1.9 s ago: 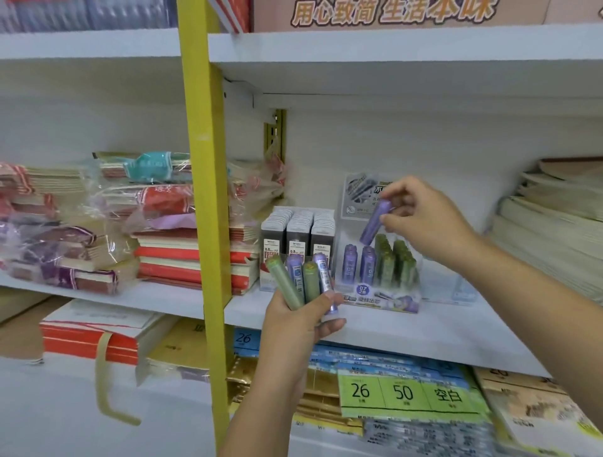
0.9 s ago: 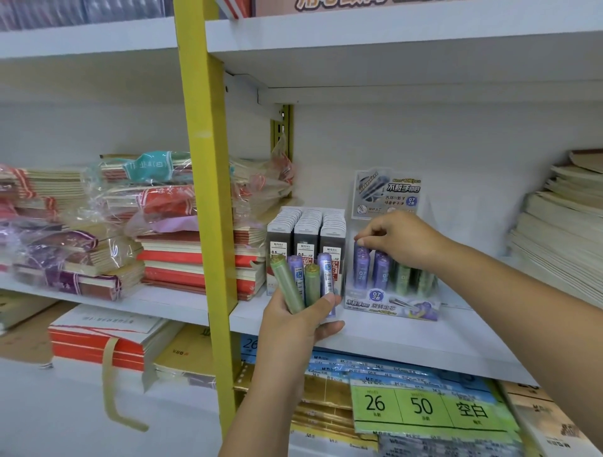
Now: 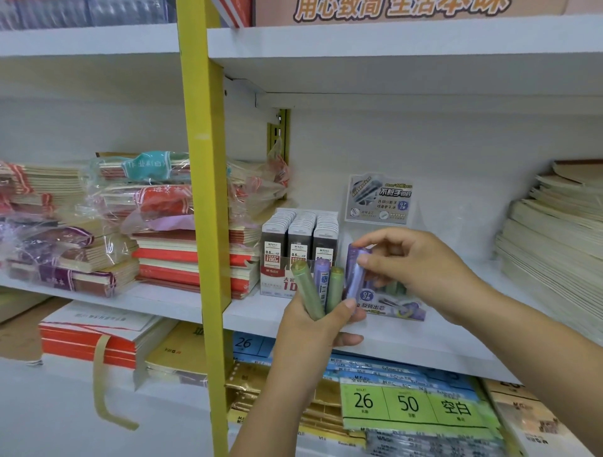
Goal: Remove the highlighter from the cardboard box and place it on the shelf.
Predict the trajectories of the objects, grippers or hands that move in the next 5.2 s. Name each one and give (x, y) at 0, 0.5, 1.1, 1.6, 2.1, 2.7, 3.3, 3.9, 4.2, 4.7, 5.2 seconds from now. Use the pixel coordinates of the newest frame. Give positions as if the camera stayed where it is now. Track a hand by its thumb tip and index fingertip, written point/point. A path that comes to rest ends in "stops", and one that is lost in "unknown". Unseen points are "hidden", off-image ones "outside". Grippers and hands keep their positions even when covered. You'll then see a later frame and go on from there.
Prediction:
purple tube: (356, 278) (372, 247) (371, 254) hidden hidden hidden hidden hidden hidden hidden hidden
green tube: (334, 290) (334, 291) (338, 295) (360, 286) (380, 277) (404, 233) (404, 247) hidden hidden hidden hidden
purple tube: (321, 281) (321, 281) (326, 284) (335, 290) (351, 283) (342, 275) (343, 278) (350, 280) (371, 215) (352, 240) (354, 245)
green tube: (308, 291) (309, 290) (311, 293) (313, 295) (327, 284) (329, 279) (327, 280) (328, 282) (306, 283) (315, 291) (319, 285)
left hand: (350, 297)/(343, 288) (349, 293)/(338, 297) (352, 299)/(342, 297) (361, 305)/(359, 293) (369, 293)/(370, 286) (369, 290)/(348, 273) (356, 287)/(350, 275) (359, 290)/(361, 298) (338, 290)/(331, 287) (333, 293)/(319, 301) (326, 284)/(330, 295)
right hand: (357, 257)/(352, 245) (373, 234)/(369, 226) (374, 228)/(360, 230) (371, 267)/(360, 259) (392, 261)/(382, 247) (404, 221)/(396, 214) (399, 238)/(395, 235) (355, 276)/(341, 260) (381, 207)/(373, 193) (352, 231)/(338, 225) (354, 230)/(342, 224)

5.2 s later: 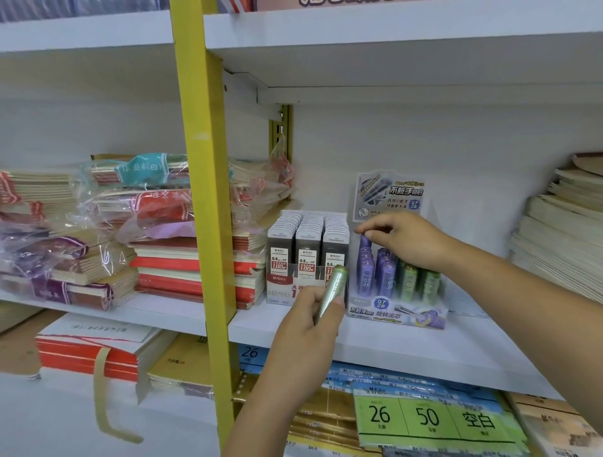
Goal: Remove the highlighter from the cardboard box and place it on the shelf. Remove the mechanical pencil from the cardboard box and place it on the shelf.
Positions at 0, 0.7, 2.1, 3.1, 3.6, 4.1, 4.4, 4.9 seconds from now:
green tube: (332, 295) (357, 278) (397, 243) hidden hidden hidden hidden hidden
left hand: (338, 293)/(344, 306) (362, 280)/(377, 276) (395, 316)/(392, 285) outside outside outside stops
right hand: (364, 232)/(352, 226) (360, 260)/(346, 245) (394, 235)/(390, 236) outside outside outside outside outside

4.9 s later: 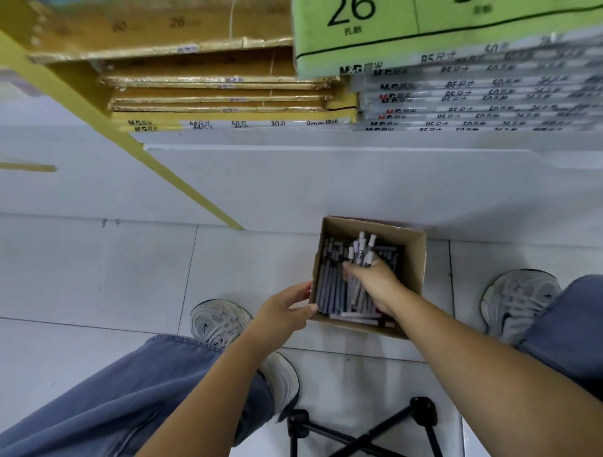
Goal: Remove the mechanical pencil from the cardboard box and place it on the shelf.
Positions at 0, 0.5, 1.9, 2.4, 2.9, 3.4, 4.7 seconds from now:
left hand: (313, 304)/(320, 279) (406, 293)/(413, 266) unknown
right hand: (344, 263)/(345, 256) (391, 237)/(384, 233) unknown

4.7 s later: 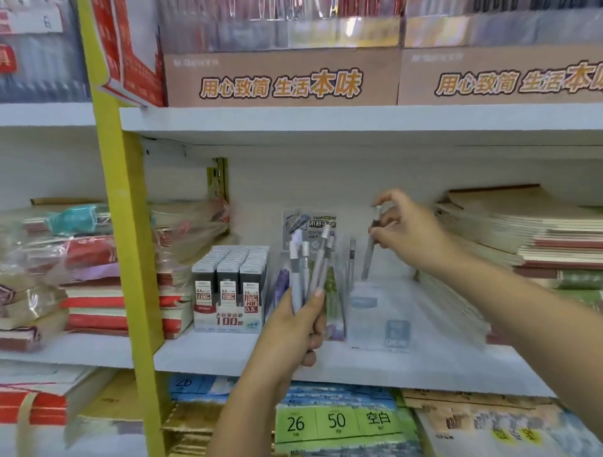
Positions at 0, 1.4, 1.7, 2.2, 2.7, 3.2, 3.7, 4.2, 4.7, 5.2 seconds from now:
grey mechanical pencil: hidden (332, 279) (364, 241) (359, 261) (353, 264) (350, 270) (350, 270) (350, 270) hidden hidden
grey mechanical pencil: (318, 266) (324, 269) (316, 271) (315, 273) (316, 275) (323, 273) (378, 238) (358, 265) (356, 270) hidden
blue mechanical pencil: hidden hidden hidden hidden hidden (312, 255) (317, 266) (314, 281) (312, 280) (318, 280)
purple mechanical pencil: (300, 264) (314, 276) (307, 274) (305, 276) (307, 276) (314, 279) (315, 283) (309, 284) stops
light grey mechanical pencil: (296, 280) (306, 286) (302, 286) (301, 288) (304, 289) (310, 288) (310, 294) (305, 291) stops
left hand: (321, 290)/(321, 303) (336, 294)/(345, 299) (328, 292)/(338, 291) (329, 299)/(336, 295) (330, 298)/(336, 296) (336, 300)/(342, 291) (331, 306)/(340, 301) (324, 299)/(336, 298) (324, 297)/(337, 295) (329, 298)/(344, 294)
right hand: (371, 231)/(372, 207) (334, 252)/(337, 237) (374, 221)/(379, 200) (358, 246)/(360, 229) (348, 250)/(355, 234) (342, 241)/(343, 237) (391, 212)/(402, 195) (355, 248)/(357, 235) (352, 261)/(355, 245) (348, 250)/(343, 236)

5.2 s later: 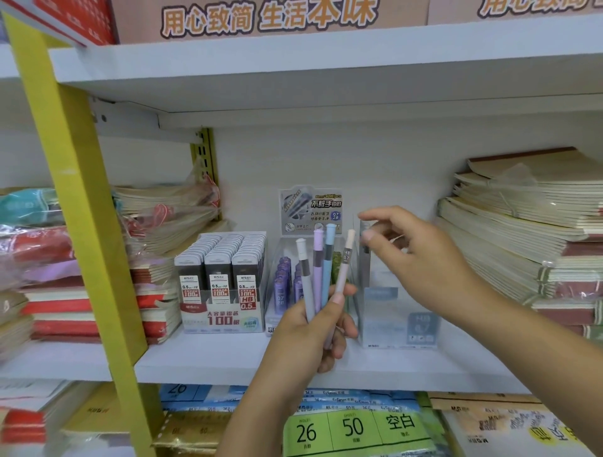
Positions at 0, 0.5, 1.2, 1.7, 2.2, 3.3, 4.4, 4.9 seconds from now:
pink mechanical pencil: (343, 273) (406, 210) (376, 246) (371, 254) (367, 257) stops
blue mechanical pencil: (327, 269) (320, 266) (316, 264) (319, 265) (332, 261) (385, 238) (381, 245) (380, 248)
purple mechanical pencil: (318, 272) (313, 268) (307, 266) (310, 267) (321, 267) (335, 260) (337, 264) (341, 262)
light grey mechanical pencil: (307, 282) (310, 279) (306, 278) (307, 279) (316, 277) (315, 264) stops
left hand: (342, 291)/(359, 286) (339, 289)/(350, 279) (327, 281)/(346, 286) (330, 284)/(349, 290) (338, 281)/(358, 279) (327, 273)/(341, 274) (329, 277)/(342, 272) (332, 274)/(348, 271)
right hand: (363, 231)/(355, 214) (413, 182)/(415, 165) (374, 224)/(383, 209) (373, 224)/(367, 211) (388, 212)/(376, 192) (383, 226)/(383, 202) (377, 228)/(379, 207) (388, 213)/(379, 200)

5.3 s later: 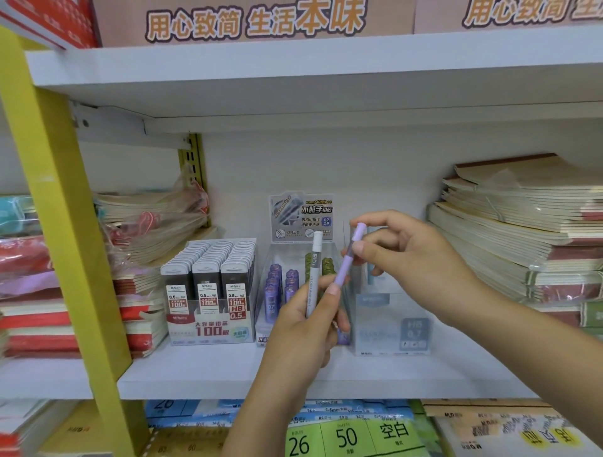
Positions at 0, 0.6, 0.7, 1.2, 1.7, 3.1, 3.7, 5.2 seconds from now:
purple mechanical pencil: (347, 262) (388, 240) (386, 247) (384, 250) (382, 251) (379, 253) (379, 253) hidden
light grey mechanical pencil: (314, 274) (315, 273) (316, 274) (322, 278) (324, 278) (392, 250) (389, 253) hidden
left hand: (332, 279)/(348, 275) (328, 286)/(343, 290) (328, 285)/(344, 291) (328, 284)/(345, 290) (326, 286)/(348, 288) (374, 314)/(363, 273) (375, 314)/(362, 272) outside
right hand: (352, 242)/(349, 221) (389, 225)/(388, 212) (386, 229)/(386, 219) (381, 232)/(386, 217) (384, 229)/(384, 217) (389, 237)/(386, 225) (387, 233)/(385, 220) outside

